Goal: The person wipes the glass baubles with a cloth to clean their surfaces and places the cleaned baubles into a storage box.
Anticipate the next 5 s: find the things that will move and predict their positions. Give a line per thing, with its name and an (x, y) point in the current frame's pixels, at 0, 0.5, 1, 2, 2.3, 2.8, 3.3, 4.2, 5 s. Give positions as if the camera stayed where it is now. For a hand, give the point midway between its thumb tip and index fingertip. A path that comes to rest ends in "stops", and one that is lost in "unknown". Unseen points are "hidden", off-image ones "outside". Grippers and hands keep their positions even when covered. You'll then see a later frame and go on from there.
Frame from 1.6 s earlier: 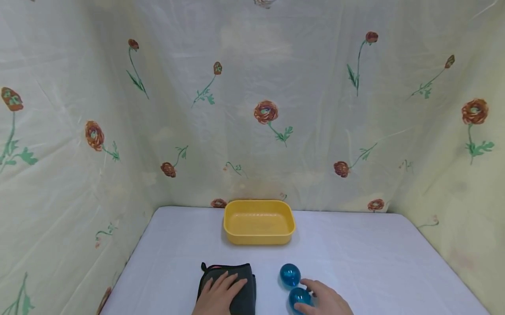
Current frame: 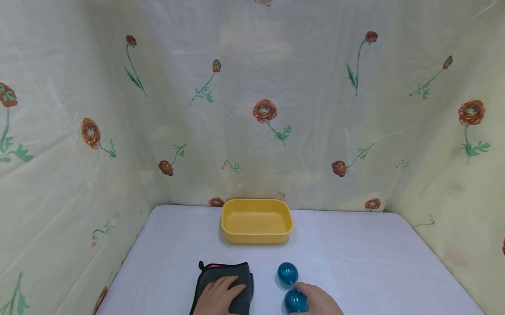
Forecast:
dark gray cleaning cloth: (226, 284) (227, 283) (228, 280) (235, 272) (240, 272) (248, 274) (251, 275) stops
blue glass bauble: (296, 301) (295, 302) (290, 299) (288, 291) (286, 286) (279, 283) (273, 280) (270, 278) (270, 275)
left hand: (257, 294) (253, 289) (250, 281) (251, 261) (255, 259) (261, 260) (266, 262) (269, 258) (270, 257)
right hand: (295, 295) (294, 296) (290, 290) (289, 281) (289, 277) (281, 273) (278, 269) (273, 267) (275, 265)

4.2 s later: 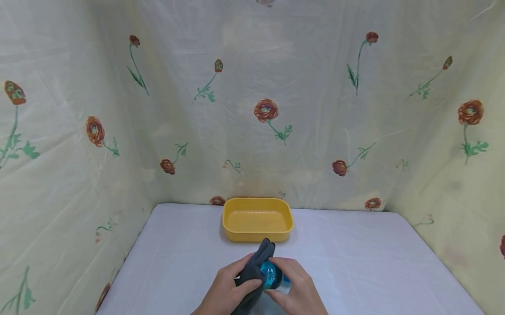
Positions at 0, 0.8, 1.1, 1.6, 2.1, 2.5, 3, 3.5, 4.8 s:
right hand: (274, 265) (275, 263) (275, 262) (272, 261) (271, 260) (274, 256) (277, 253) (274, 253) (271, 261)

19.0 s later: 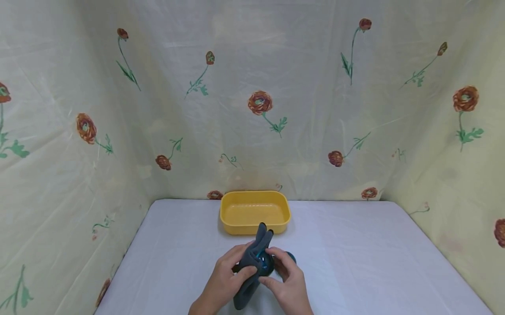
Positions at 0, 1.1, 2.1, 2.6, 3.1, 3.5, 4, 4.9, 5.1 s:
right hand: (270, 253) (274, 249) (280, 245) (276, 249) (271, 255) (270, 255) (274, 251) (279, 247) (278, 248)

